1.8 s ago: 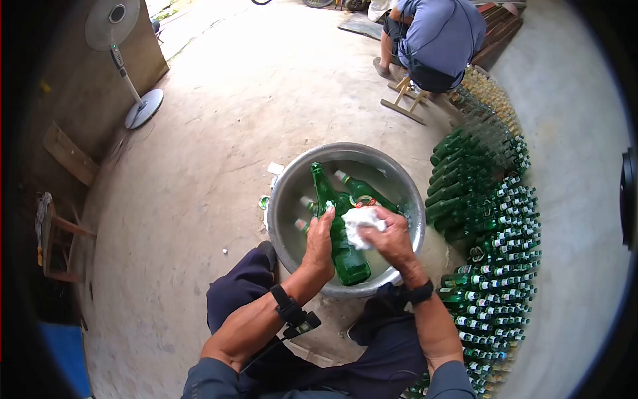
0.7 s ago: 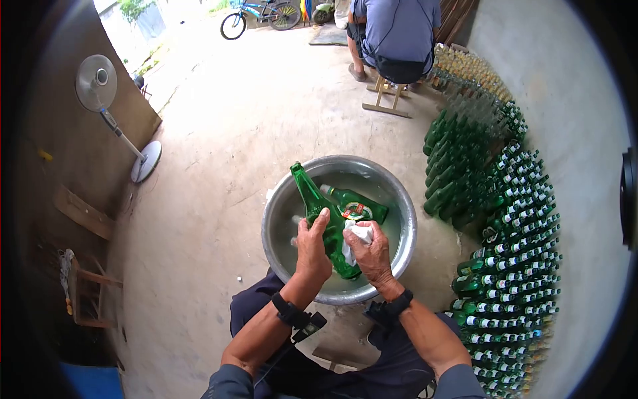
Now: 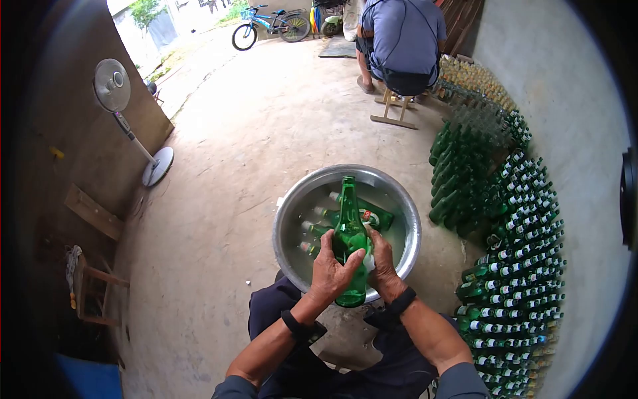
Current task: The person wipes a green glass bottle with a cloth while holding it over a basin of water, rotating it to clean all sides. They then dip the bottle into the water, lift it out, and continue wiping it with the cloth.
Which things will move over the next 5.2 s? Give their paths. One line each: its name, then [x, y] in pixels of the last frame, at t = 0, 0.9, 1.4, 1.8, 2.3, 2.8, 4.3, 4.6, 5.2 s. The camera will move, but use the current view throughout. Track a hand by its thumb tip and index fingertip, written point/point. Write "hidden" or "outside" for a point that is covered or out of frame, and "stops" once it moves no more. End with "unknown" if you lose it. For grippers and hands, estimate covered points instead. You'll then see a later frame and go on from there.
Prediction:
green glass bottle: [350, 242] [334, 237] [331, 239] [330, 240] [340, 248] [341, 249] [338, 256] [326, 246] [323, 241]
white cloth: [370, 259] [360, 249] [351, 244] [345, 258] [353, 249] [345, 259] [352, 245] [340, 259] [338, 269]
left hand: [362, 250]/[339, 229] [342, 237]/[325, 226] [331, 229]/[330, 228] [328, 229]/[330, 228] [330, 230]/[345, 232] [331, 234]/[343, 236] [330, 242]/[337, 245] [317, 232]/[328, 232] [314, 231]/[325, 231]
right hand: [370, 223]/[358, 226] [360, 239]/[350, 244] [344, 236]/[349, 229] [336, 257]/[349, 233] [346, 239]/[354, 222] [337, 246]/[340, 227] [345, 232]/[345, 225] [335, 254]/[341, 236] [330, 262]/[338, 232]

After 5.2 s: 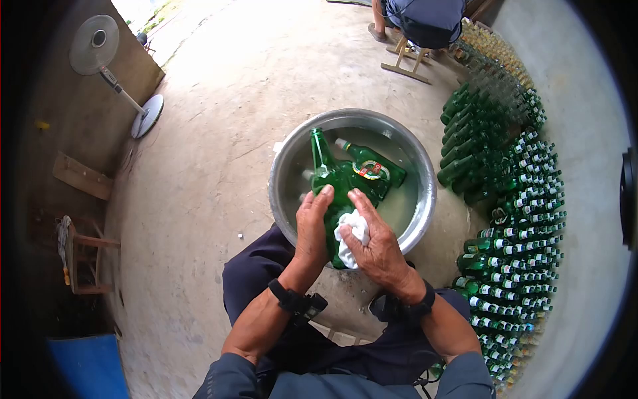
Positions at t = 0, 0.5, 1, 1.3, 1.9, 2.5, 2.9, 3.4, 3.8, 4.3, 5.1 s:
green glass bottle: [333, 199] [346, 209] [325, 201] [325, 200] [325, 199] [340, 207] [344, 210] [343, 210] [341, 208] stops
white cloth: [352, 236] [366, 206] [358, 238] [357, 233] [351, 222] [353, 212] [359, 198] [352, 206] [358, 213] [358, 214] [375, 208]
left hand: [324, 186]/[336, 187] [334, 193]/[343, 194] [316, 186]/[323, 185] [320, 188]/[326, 186] [324, 187]/[324, 184] [337, 191]/[339, 194] [340, 192]/[340, 196] [339, 192]/[343, 198] [338, 191]/[337, 197] [338, 192]/[335, 195] [329, 190]/[335, 195]
right hand: [343, 228]/[355, 190] [359, 191]/[362, 179] [340, 246]/[352, 196] [336, 232]/[352, 200] [339, 213]/[358, 193] [348, 206]/[352, 189] [343, 190]/[345, 187] [340, 186]/[334, 199] [367, 173]/[349, 201] [354, 198]/[346, 198] [376, 175]/[368, 197]

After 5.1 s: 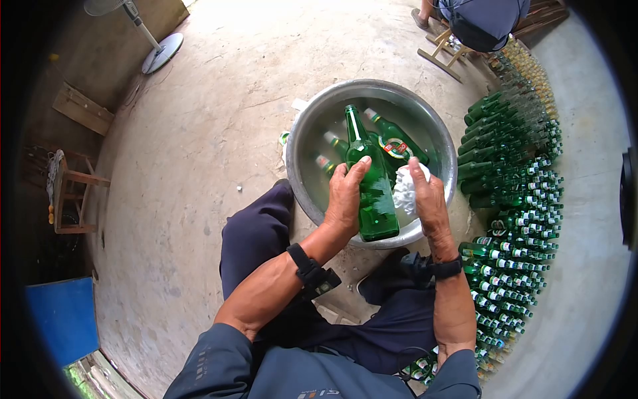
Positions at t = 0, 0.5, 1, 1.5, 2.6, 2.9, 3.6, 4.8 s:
white cloth: [409, 188] hidden hidden hidden hidden hidden hidden [389, 193]
right hand: [419, 154]/[402, 174] [367, 189]/[386, 167] [376, 181]/[386, 168] [379, 183]/[384, 183] [378, 189]/[374, 179] [384, 190]/[380, 202] [383, 190]/[381, 195] [384, 195]/[389, 205]

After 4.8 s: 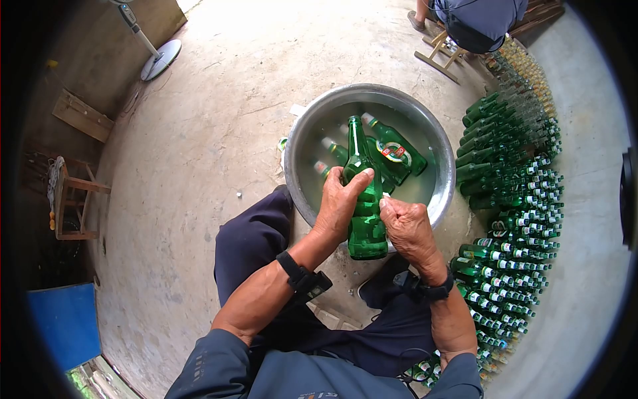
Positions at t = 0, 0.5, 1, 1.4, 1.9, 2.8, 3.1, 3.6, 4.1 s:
white cloth: [386, 199] [386, 199] [386, 199] [386, 198] [386, 199] [387, 200] [390, 201] [392, 206] [394, 211]
right hand: [381, 201]/[387, 210] [381, 201]/[389, 212] [383, 200]/[387, 209] [382, 202]/[387, 211] [384, 200]/[387, 211] [384, 199]/[385, 211] [389, 203]/[390, 212] [393, 205]/[390, 194] [403, 206]/[400, 211]

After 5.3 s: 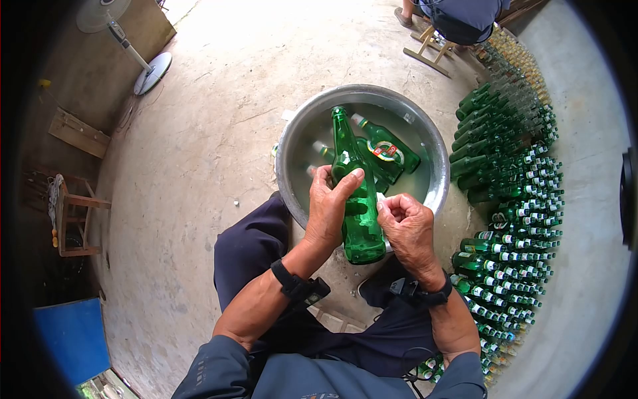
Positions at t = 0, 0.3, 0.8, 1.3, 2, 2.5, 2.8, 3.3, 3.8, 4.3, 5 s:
green glass bottle: [356, 189] [356, 188] [355, 188] [354, 187] [343, 185] [343, 186] [343, 184] [348, 179] [353, 182] [355, 178] [359, 186]
white cloth: [382, 203] [382, 202] [380, 203] [380, 202] [376, 203] [382, 196] [399, 193] [368, 207] [376, 190] [379, 202] [383, 188]
left hand: [358, 168]/[348, 168] [356, 167]/[348, 167] [357, 168]/[345, 166] [354, 167]/[345, 167] [337, 160]/[332, 164] [338, 162]/[332, 166] [340, 162]/[333, 166] [355, 163]/[340, 160] [359, 168]/[345, 163] [357, 161]/[351, 157] [358, 166]/[352, 163]
right hand: [378, 204]/[382, 208] [379, 202]/[381, 207] [377, 202]/[379, 203] [378, 198]/[379, 203] [369, 203]/[372, 189] [376, 200]/[379, 187] [401, 187]/[394, 180] [362, 206]/[373, 178] [382, 182]/[371, 187] [374, 203]/[387, 180] [379, 186]/[375, 184]

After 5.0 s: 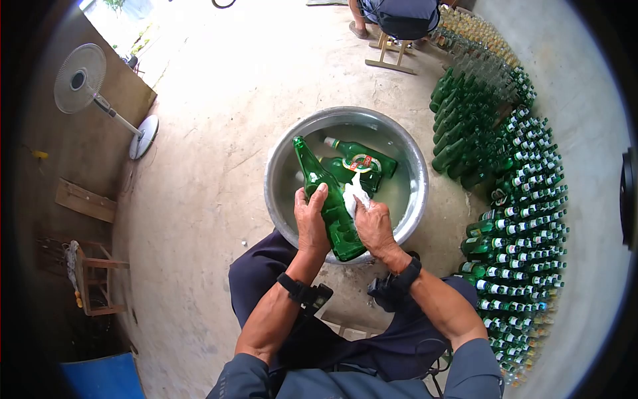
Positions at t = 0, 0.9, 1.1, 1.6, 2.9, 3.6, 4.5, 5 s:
white cloth: [356, 198] [348, 206] [348, 197] [361, 199] [361, 204] [350, 201] [359, 198] [351, 216]
right hand: [351, 197]/[349, 196] [340, 207]/[340, 191] [341, 198]/[339, 193] [358, 198]/[353, 195] [354, 198]/[347, 208] [339, 197]/[339, 205] [345, 201]/[343, 202] [340, 227]/[339, 206]

